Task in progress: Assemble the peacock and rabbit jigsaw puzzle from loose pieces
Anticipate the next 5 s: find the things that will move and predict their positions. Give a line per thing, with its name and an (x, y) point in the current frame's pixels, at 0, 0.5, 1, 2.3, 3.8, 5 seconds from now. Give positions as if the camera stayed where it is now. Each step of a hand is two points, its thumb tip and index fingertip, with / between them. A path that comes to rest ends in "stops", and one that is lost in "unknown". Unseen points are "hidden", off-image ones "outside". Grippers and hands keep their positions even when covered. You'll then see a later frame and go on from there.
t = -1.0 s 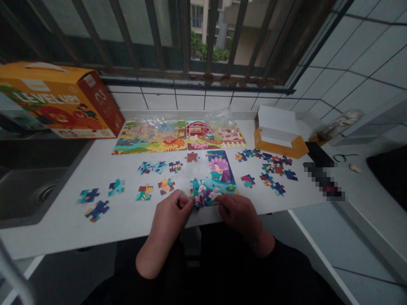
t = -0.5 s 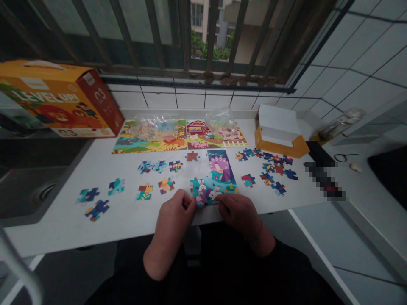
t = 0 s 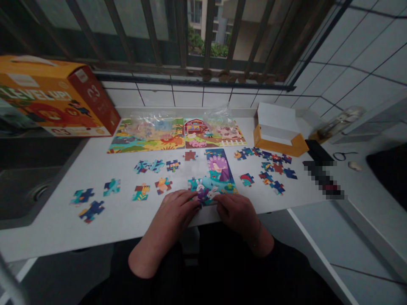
orange patterned puzzle piece: (163, 185) (163, 185) (166, 187) (163, 197) stops
left hand: (195, 208)/(200, 204) (193, 207)/(203, 200) (171, 193)/(172, 186) (161, 196)/(160, 185) (163, 205)/(164, 193) (159, 200)/(161, 187)
right hand: (219, 203)/(214, 201) (220, 203)/(214, 202) (220, 201)/(213, 199) (220, 202)/(213, 201) (220, 201)/(213, 201) (282, 189)/(281, 185)

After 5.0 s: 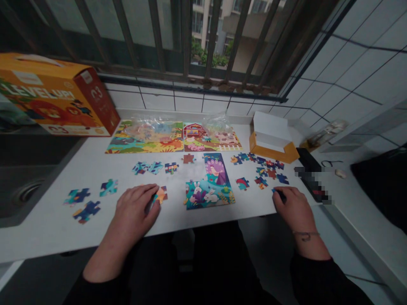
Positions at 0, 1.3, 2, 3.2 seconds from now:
right hand: (275, 194)/(275, 190) (259, 185)/(268, 183) (258, 184)/(269, 182) (243, 169)/(249, 159)

